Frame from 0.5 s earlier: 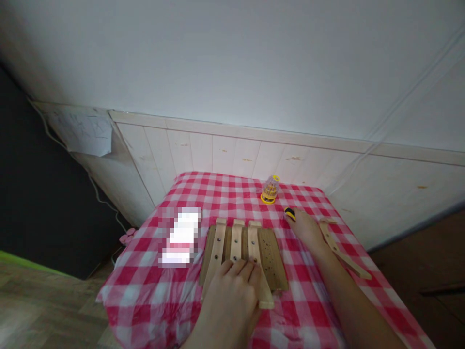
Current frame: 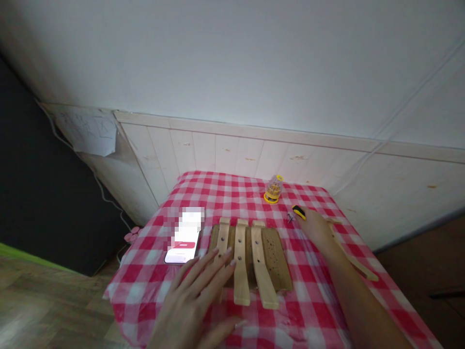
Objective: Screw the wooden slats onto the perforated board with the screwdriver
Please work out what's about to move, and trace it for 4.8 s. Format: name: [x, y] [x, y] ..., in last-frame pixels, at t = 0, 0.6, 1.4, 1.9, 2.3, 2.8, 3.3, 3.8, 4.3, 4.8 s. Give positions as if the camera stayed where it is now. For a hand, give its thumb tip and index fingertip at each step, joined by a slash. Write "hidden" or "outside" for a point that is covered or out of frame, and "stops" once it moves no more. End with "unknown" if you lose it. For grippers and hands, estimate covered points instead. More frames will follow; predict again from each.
yellow and black screwdriver: [300, 212] [297, 214] [268, 230] [268, 230] [269, 229] [269, 230] [309, 212] [295, 218] [297, 215] [275, 252]
small metal screw: hidden hidden hidden hidden hidden hidden hidden hidden [282, 214] [260, 260]
left hand: [235, 312]/[236, 262] [223, 222]/[227, 208] [232, 228]/[229, 224] [225, 223]/[223, 213] [242, 228]/[253, 222] [244, 247]/[250, 233] [293, 308]/[287, 299] [268, 286]/[274, 284] [273, 289]/[275, 284] [271, 289]/[273, 285]
right hand: [295, 213]/[295, 213] [290, 213]/[288, 212] [257, 226]/[253, 223] [261, 228]/[252, 222] [261, 228]/[251, 221] [258, 227]/[251, 220] [299, 210]/[298, 213] [289, 216]/[291, 220] [284, 215]/[283, 219] [260, 257]/[257, 261]

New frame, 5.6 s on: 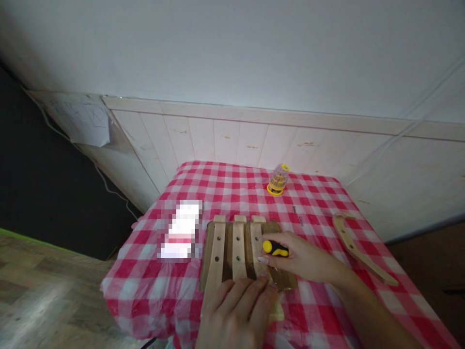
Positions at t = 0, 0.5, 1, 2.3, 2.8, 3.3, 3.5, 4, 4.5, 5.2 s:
yellow and black screwdriver: [275, 249] [276, 247] [275, 250] [277, 248] [276, 250] [275, 252] [274, 251] [276, 252] [274, 252] [281, 241]
right hand: [258, 255]/[255, 255] [259, 253]/[254, 250] [258, 256]/[250, 244] [257, 252]/[259, 252] [259, 255]/[251, 247] [256, 257]/[250, 251] [256, 259]/[251, 252] [256, 260]/[252, 255] [255, 261]/[256, 259] [264, 247]/[262, 244]

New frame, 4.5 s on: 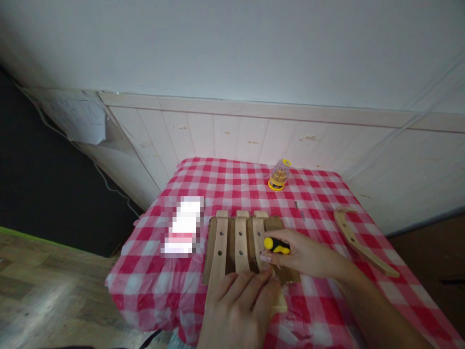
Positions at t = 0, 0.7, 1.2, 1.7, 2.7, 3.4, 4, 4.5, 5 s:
yellow and black screwdriver: [277, 246] [284, 235] [303, 239] [288, 238] [282, 238] [283, 235] [282, 235] [284, 235] [280, 237]
right hand: [258, 255]/[259, 253] [267, 242]/[265, 238] [316, 238]/[291, 231] [296, 242]/[273, 232] [297, 231]/[275, 231] [296, 230]/[280, 225] [291, 232]/[268, 225] [306, 226]/[265, 219] [279, 244]/[280, 226]

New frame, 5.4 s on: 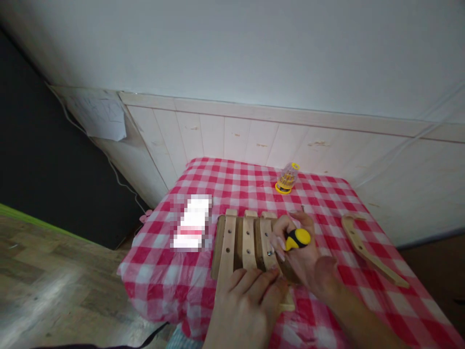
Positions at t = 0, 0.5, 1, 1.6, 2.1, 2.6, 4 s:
right hand: [321, 242]/[285, 231] [309, 232]/[289, 227] [312, 236]/[291, 224] [309, 250]/[291, 241] [307, 255]/[290, 243] [303, 234]/[278, 233] [305, 252]/[287, 244]

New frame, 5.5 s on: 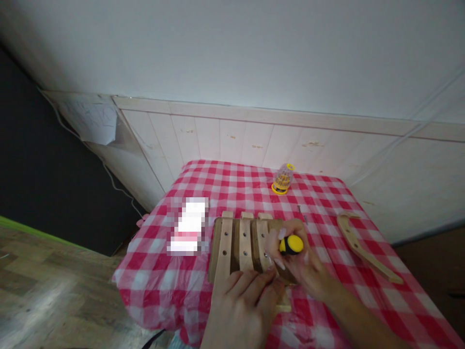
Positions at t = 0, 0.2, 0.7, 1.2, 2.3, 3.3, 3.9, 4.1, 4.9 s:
yellow and black screwdriver: [291, 245] [289, 243] [293, 237] [296, 239] [291, 246] [294, 236] [288, 240] [293, 235] [295, 239]
left hand: [281, 290]/[283, 282] [279, 291]/[282, 283] [281, 289]/[283, 282] [284, 290]/[284, 283] [287, 298]/[284, 282] [281, 290]/[283, 284] stops
right hand: [307, 244]/[280, 240] [301, 233]/[270, 242] [308, 234]/[277, 229] [298, 244]/[288, 232] [303, 251]/[282, 244] [301, 239]/[282, 232] [295, 246]/[284, 234] [306, 232]/[283, 224] [310, 233]/[280, 230]

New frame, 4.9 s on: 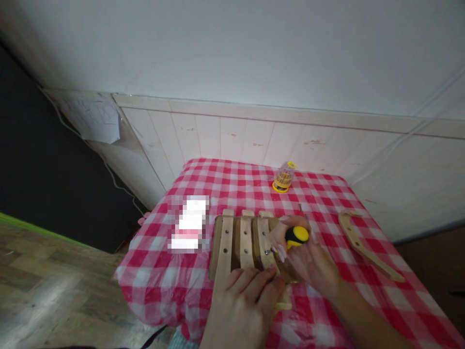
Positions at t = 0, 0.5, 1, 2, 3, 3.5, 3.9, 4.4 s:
yellow and black screwdriver: [296, 237] [301, 236] [292, 240] [290, 236] [294, 235] [299, 237] [289, 244] [293, 230]
left hand: [280, 288]/[283, 281] [288, 294]/[284, 282] [287, 295]/[284, 279] [280, 288]/[283, 281] [281, 288]/[284, 280] [279, 289]/[283, 281] [282, 287]/[284, 280] [285, 288]/[285, 279]
right hand: [311, 231]/[281, 228] [313, 234]/[289, 234] [294, 247]/[291, 234] [301, 230]/[280, 234] [308, 231]/[282, 224] [302, 240]/[286, 234] [300, 243]/[277, 239] [295, 233]/[278, 226]

